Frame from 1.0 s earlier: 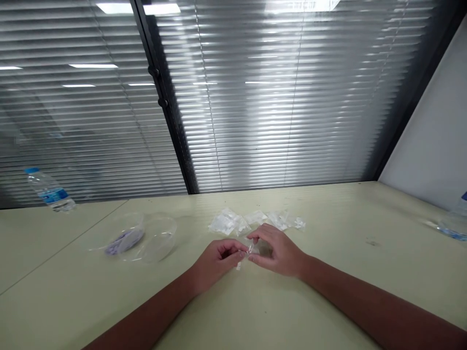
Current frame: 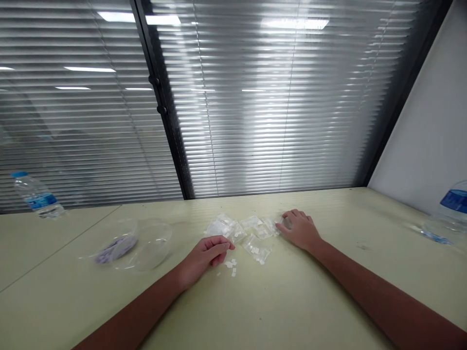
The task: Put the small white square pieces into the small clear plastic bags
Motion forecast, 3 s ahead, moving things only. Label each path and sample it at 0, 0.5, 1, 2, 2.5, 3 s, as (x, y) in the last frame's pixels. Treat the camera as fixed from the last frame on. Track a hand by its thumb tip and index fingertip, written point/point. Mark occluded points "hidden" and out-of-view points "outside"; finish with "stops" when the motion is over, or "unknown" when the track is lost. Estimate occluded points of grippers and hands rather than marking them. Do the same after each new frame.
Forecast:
small clear plastic bag: (257, 249) (257, 249) (258, 248) (253, 261) stops
left hand: (230, 245)/(233, 253) (228, 242)/(228, 253) (235, 268)/(233, 266) (245, 265)/(245, 272) (244, 266)/(244, 269) (245, 267)/(235, 271)
right hand: (279, 224)/(283, 220) (280, 222)/(288, 219) (249, 258)/(252, 240) (244, 284)/(244, 256) stops

